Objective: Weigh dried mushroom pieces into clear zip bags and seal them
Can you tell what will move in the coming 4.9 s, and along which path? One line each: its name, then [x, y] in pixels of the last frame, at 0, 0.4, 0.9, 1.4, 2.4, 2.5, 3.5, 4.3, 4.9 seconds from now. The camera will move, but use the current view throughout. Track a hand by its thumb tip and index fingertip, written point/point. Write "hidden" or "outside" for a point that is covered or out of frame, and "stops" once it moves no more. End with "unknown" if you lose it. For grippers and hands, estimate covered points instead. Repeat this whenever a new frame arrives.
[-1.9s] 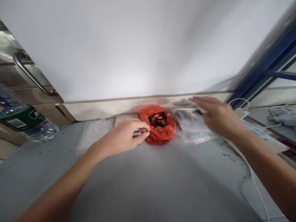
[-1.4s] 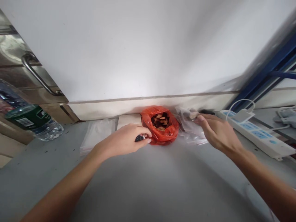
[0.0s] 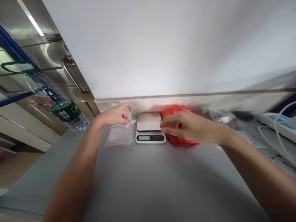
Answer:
clear zip bag: [124, 126] [153, 126] [157, 128] [158, 130] [167, 124] [165, 121] [157, 123] [160, 125] [160, 127]
left hand: [133, 125]/[132, 115] [160, 119]/[153, 119] [159, 108]/[152, 109] [166, 126]/[155, 121] [161, 122]/[162, 118] [164, 121]/[166, 112] [168, 132]/[162, 109] [169, 137]/[164, 112] [168, 140]/[164, 117]
right hand: [160, 130]/[164, 136] [157, 124]/[163, 132] [162, 126]/[165, 133] [157, 125]/[165, 127] [169, 123]/[166, 125] [169, 123]/[164, 121] [181, 124]/[186, 126] [189, 132]/[182, 135] [187, 127]/[186, 129]

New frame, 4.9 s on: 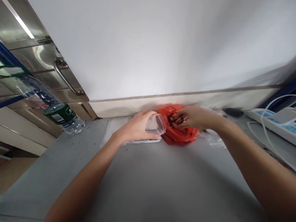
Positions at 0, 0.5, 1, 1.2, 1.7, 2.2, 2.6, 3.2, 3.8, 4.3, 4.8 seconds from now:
clear zip bag: [153, 126] [155, 127] [155, 128] [156, 129] [155, 128] [155, 125] [145, 127] [141, 125] [144, 124] [146, 122] [148, 119]
handful of dried mushroom pieces: [178, 119] [180, 117] [176, 116] [167, 118] [169, 117] [170, 113] [173, 112] [175, 115] [172, 117] [171, 118] [150, 120]
left hand: [161, 139]/[158, 116] [165, 139]/[160, 116] [170, 139]/[163, 114] [173, 139]/[167, 112] [170, 136]/[165, 110] [164, 135]/[164, 107] [137, 127]/[155, 123] [125, 124]/[145, 115] [148, 131]/[138, 124] [137, 130]/[135, 126] [146, 112]/[143, 120]
right hand: [180, 125]/[180, 127] [179, 120]/[177, 119] [176, 117]/[171, 114] [165, 120]/[165, 118] [164, 113]/[165, 113] [164, 107]/[166, 105] [167, 106]/[172, 105] [168, 109]/[172, 110] [169, 116]/[168, 113] [170, 118]/[167, 114] [159, 114]/[159, 112]

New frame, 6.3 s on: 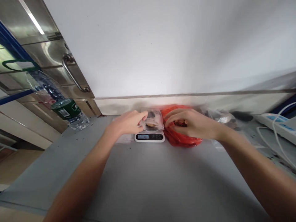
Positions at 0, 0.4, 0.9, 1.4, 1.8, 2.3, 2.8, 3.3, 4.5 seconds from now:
clear zip bag: [151, 121] [156, 123] [155, 130] [161, 123] [163, 122] [162, 134] [160, 131] [160, 134] [157, 133]
handful of dried mushroom pieces: [151, 123] [156, 128] [154, 138] [160, 129] [161, 128] [162, 139] [160, 138] [159, 141] [159, 138]
left hand: [139, 127]/[141, 124] [147, 108]/[153, 108] [150, 119]/[139, 116] [152, 107]/[151, 110] [152, 106]/[150, 111] [163, 119]/[159, 129] [163, 116]/[162, 124] [162, 118]/[157, 128] [160, 120]/[156, 128]
right hand: [172, 128]/[164, 133] [165, 116]/[164, 119] [167, 123]/[177, 121] [173, 115]/[188, 109] [175, 116]/[193, 110] [165, 124]/[163, 128] [164, 119]/[161, 125] [165, 121]/[165, 128] [161, 123]/[165, 132]

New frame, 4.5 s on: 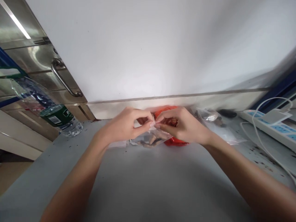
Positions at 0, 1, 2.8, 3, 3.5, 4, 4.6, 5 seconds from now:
clear zip bag: [152, 134] [158, 133] [255, 97] [215, 120] stops
clear zip bag: [117, 144] [117, 144] [117, 144] [117, 144] [117, 144] [113, 135] [129, 126] [152, 120]
handful of dried mushroom pieces: [153, 140] [158, 141] [215, 98] [212, 117] stops
left hand: [153, 123]/[150, 130] [150, 121]/[141, 131] [198, 111]/[199, 117] [193, 125]/[195, 127] [163, 123]/[161, 130] [124, 134]/[116, 131] [132, 112]/[127, 116] [151, 117]/[139, 124]
right hand: [154, 125]/[158, 133] [167, 124]/[174, 130] [244, 103]/[231, 88] [223, 122]/[211, 113] [207, 111]/[198, 107] [147, 122]/[144, 123] [139, 123]/[143, 128] [149, 119]/[157, 124]

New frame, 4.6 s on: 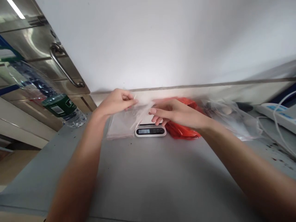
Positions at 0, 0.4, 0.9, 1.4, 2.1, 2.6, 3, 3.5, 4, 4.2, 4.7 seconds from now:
clear zip bag: [140, 115] [161, 110] [158, 111] [163, 108] [168, 107] [162, 109] [161, 109] [159, 108] [162, 114] [166, 116] [167, 113]
few dried mushroom pieces: hidden hidden hidden hidden hidden hidden hidden hidden [184, 111] [185, 111] [169, 109]
left hand: [138, 102]/[132, 107] [159, 107]/[146, 115] [150, 105]/[145, 113] [173, 113]/[167, 104] [171, 117]/[164, 91] [165, 117]/[163, 99] [165, 116]/[164, 100] [162, 113]/[159, 96] [165, 123]/[165, 98] [169, 127]/[170, 97] [174, 123]/[167, 94]
right hand: [147, 114]/[150, 119] [157, 110]/[166, 115] [161, 110]/[171, 113] [164, 114]/[158, 106] [169, 108]/[163, 107] [200, 128]/[196, 125] unknown

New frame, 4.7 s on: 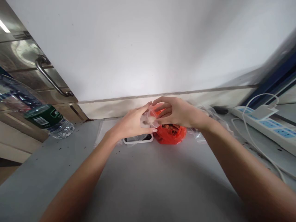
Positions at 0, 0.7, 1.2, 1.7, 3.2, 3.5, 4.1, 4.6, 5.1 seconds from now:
clear zip bag: [148, 121] [146, 123] [146, 124] [147, 124] [142, 124] [141, 112] [137, 127] stops
few dried mushroom pieces: [152, 117] [143, 122] [144, 123] [144, 124] [139, 133] [137, 117] [136, 119] stops
left hand: [157, 130]/[151, 103] [152, 129]/[151, 102] [153, 129]/[153, 104] [153, 131]/[154, 104] [146, 107]/[139, 87] unknown
right hand: [155, 121]/[152, 109] [173, 125]/[171, 125] [170, 129]/[165, 129] [174, 120]/[172, 121] [151, 113]/[153, 117] [150, 107]/[154, 113] [155, 124]/[172, 126] [170, 130]/[163, 132] [173, 127]/[162, 130]

